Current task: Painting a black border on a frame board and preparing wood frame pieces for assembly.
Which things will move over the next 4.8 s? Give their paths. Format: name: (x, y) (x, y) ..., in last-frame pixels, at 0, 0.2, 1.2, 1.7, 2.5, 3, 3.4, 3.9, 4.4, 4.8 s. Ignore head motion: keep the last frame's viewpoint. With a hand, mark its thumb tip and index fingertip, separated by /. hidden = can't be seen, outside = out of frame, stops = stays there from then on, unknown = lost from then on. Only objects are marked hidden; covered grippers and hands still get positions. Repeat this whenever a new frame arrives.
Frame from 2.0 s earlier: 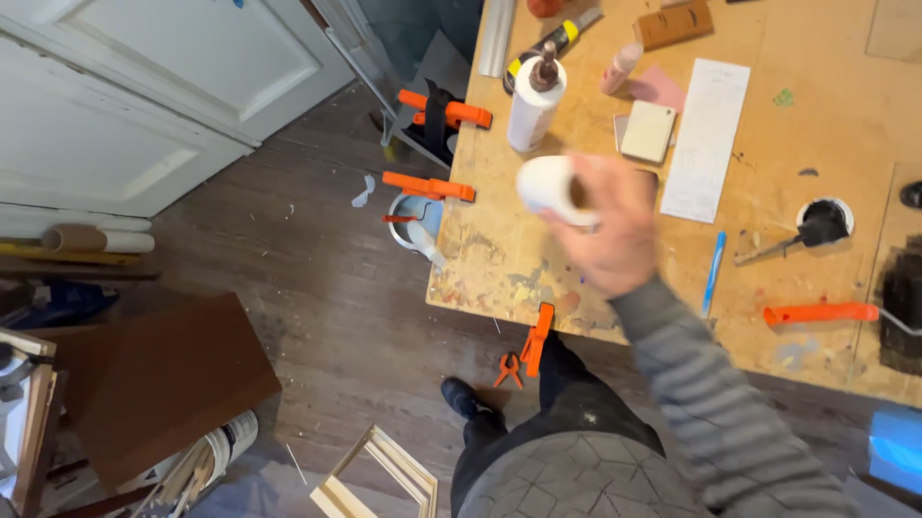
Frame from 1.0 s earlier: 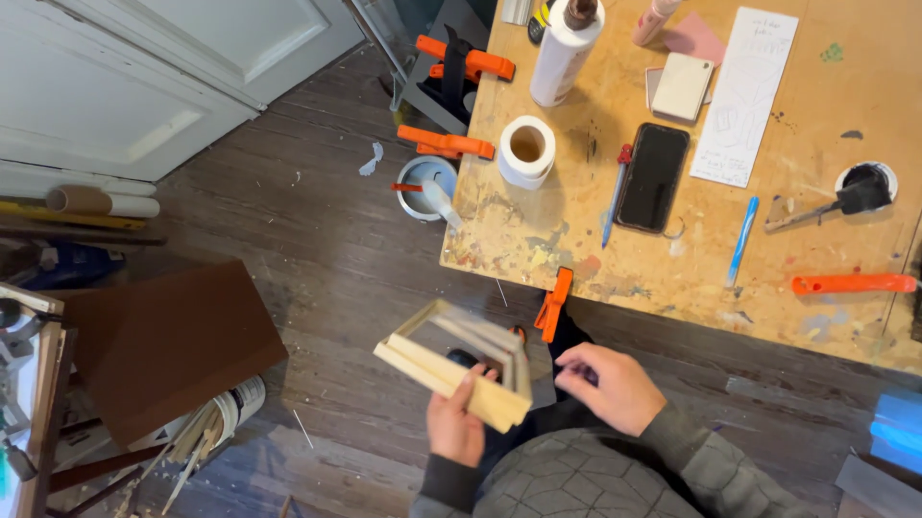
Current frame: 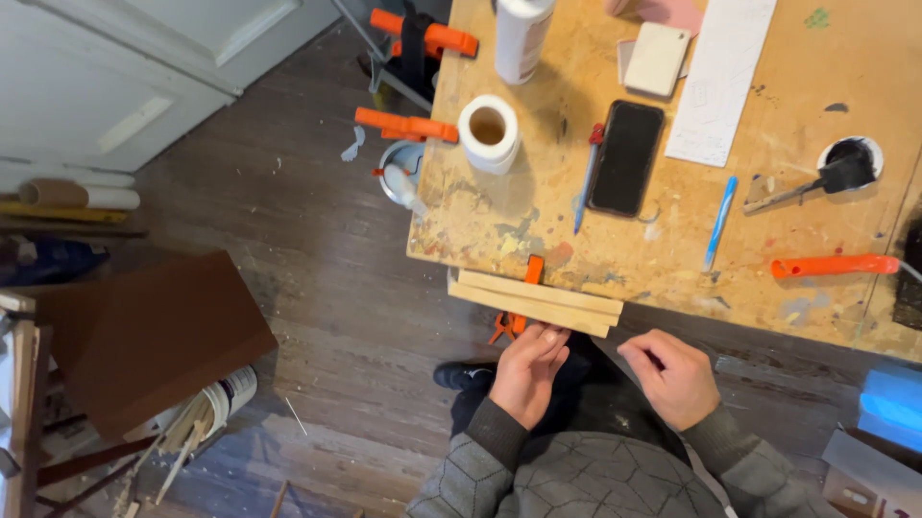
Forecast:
stack of light wooden frames: (533, 304) (542, 287) (542, 287) (542, 287) (542, 287) (542, 287) (542, 287) (542, 287) (525, 288) (510, 284)
orange spring clamp: (506, 327) (506, 327) (509, 360) (492, 362) (449, 402) (478, 413) (487, 406) (490, 382) (483, 333) (497, 286)
left hand: (545, 336)/(554, 320) (515, 380)/(522, 363) (404, 452)/(366, 460) unknown
right hand: (627, 351)/(629, 348) (578, 379)/(583, 378) (494, 372)/(496, 366) (474, 394)/(478, 377) (447, 401)/(444, 393) (480, 415)/(475, 403) (490, 411)/(486, 401) (518, 402)/(522, 374) (539, 351)/(534, 330) (535, 345)/(529, 317)

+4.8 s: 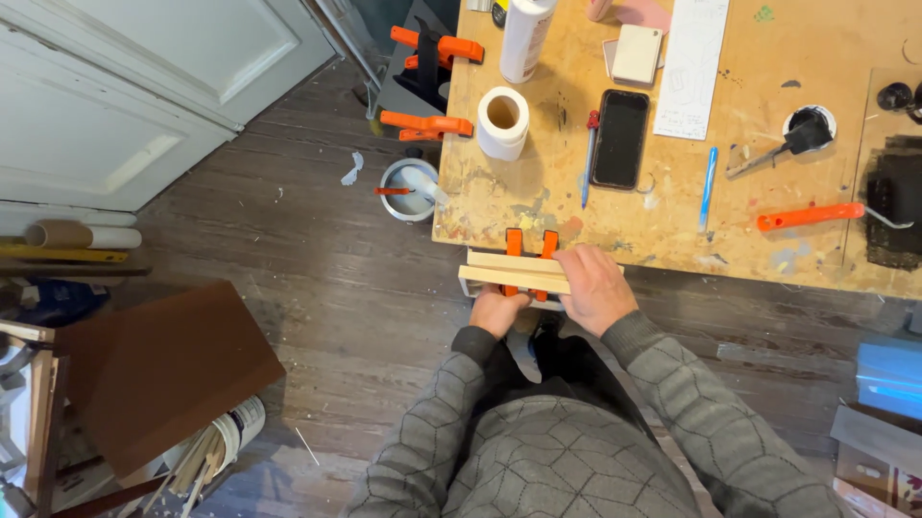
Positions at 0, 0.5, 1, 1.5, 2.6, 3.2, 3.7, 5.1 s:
stack of light wooden frames: (519, 275) (514, 279) (509, 284) (506, 289) (502, 272) (497, 304) (499, 298) (513, 286)
orange spring clamp: (513, 259) (515, 272) (512, 269) (515, 267) (511, 308) (502, 307) (510, 300) (497, 325)
left hand: (526, 299)/(519, 284) (500, 318)/(491, 300) (509, 315)/(504, 301) (515, 312)/(509, 295) (513, 351)/(506, 343) (509, 350)/(499, 335) (522, 342)/(507, 320) (503, 367)/(500, 350)
right hand: (566, 292)/(558, 260) (563, 290)/(556, 247) (564, 289)/(560, 244) (567, 291)/(565, 247) (563, 280)/(563, 249) (556, 311)/(551, 278) (559, 308)/(551, 269) (566, 301)/(561, 261)

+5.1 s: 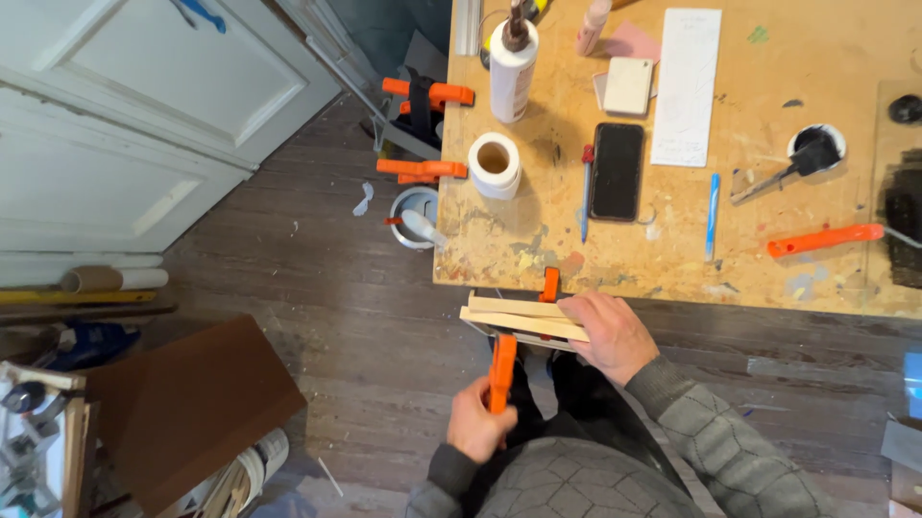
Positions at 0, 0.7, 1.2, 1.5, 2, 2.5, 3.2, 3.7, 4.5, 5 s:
stack of light wooden frames: (524, 319) (517, 307) (524, 326) (526, 327) (520, 328) (553, 325) stops
orange spring clamp: (501, 371) (401, 383) (431, 330) (412, 287) (420, 283) stops
blue pen: (712, 216) (712, 216) (712, 216) (712, 216) (712, 216) (733, 225) (536, 223) stops
white paper note with sketch: (686, 88) (686, 88) (686, 88) (686, 88) (686, 88) (686, 88) (686, 88) (699, 86) (643, 167) (574, 198)
left hand: (511, 411)/(508, 392) (420, 432)/(416, 400) (430, 363)/(428, 341) (393, 316)/(401, 291) (391, 310)/(399, 273) (368, 335)/(363, 326) (551, 337)/(538, 323) (602, 329)/(587, 314) (549, 331)/(538, 316) (533, 352)/(523, 337)
right hand: (571, 344)/(563, 305) (564, 321)/(562, 292) (569, 333)/(558, 297) (570, 342)/(559, 301) (570, 342)/(564, 299) (711, 284)/(741, 266) (634, 241)/(637, 227) (684, 122)/(735, 66) (643, 195)/(680, 136) (610, 232)/(634, 198)

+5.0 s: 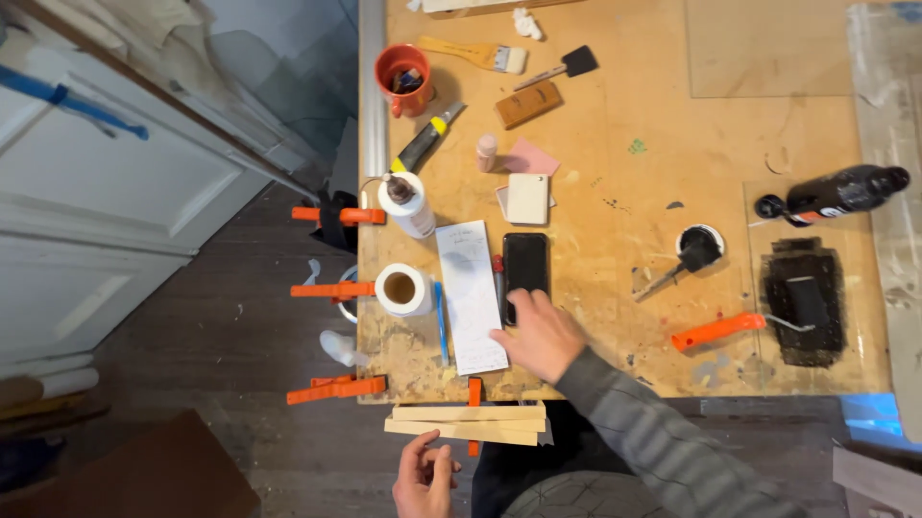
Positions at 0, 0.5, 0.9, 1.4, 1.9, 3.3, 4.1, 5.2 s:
paint-soaked black foam brush: (686, 262) (686, 262) (652, 273) (659, 270) (678, 253) (664, 277) (544, 192) (466, 171)
small white cup of black paint: (700, 245) (700, 245) (700, 245) (700, 245) (700, 245) (685, 264) (558, 181) (477, 159)
left hand: (446, 449)/(437, 433) (581, 371)/(577, 353) (675, 299)/(668, 274) (706, 285)/(694, 242) (713, 262)/(716, 202) (647, 304)/(647, 276) (530, 237)/(529, 216) (440, 189)/(436, 187)
right hand: (495, 337)/(516, 301) (723, 353)/(746, 324) (854, 323)/(868, 306) (873, 280)/(869, 260) (856, 272)/(844, 254) (711, 280)/(699, 235) (575, 195)/(546, 149) (490, 168)/(447, 114)

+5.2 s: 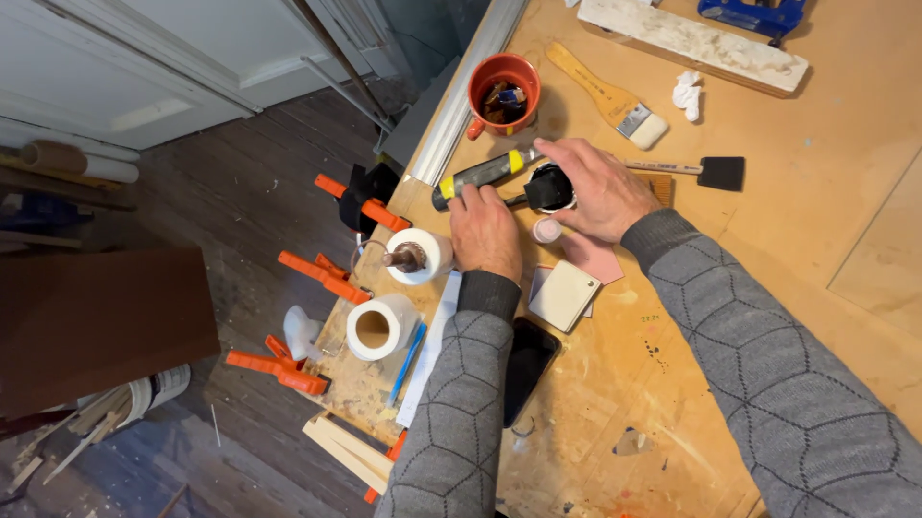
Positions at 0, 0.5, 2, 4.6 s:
bunch of white and pink cards: (565, 295) (565, 295) (606, 267) hidden
small pink paint bottle: (547, 232) (547, 232) (547, 232) outside
left hand: (491, 208)/(489, 204) (519, 303)/(521, 278) (625, 298)/(598, 249) unknown
right hand: (553, 220)/(538, 142) (687, 330)/(683, 315) outside outside

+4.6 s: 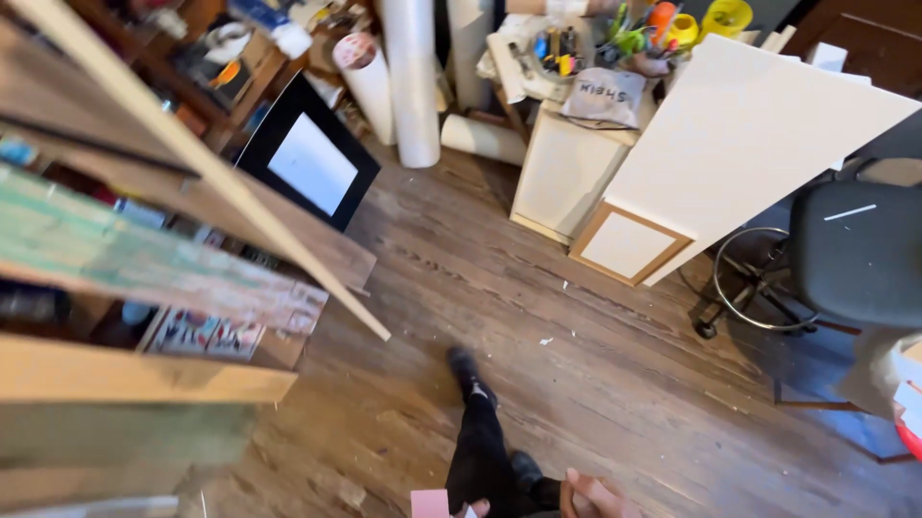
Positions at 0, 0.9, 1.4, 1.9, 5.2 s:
small pink paint bottle: (581, 499) outside outside outside hidden
right hand: (579, 472)/(580, 496) outside outside outside outside

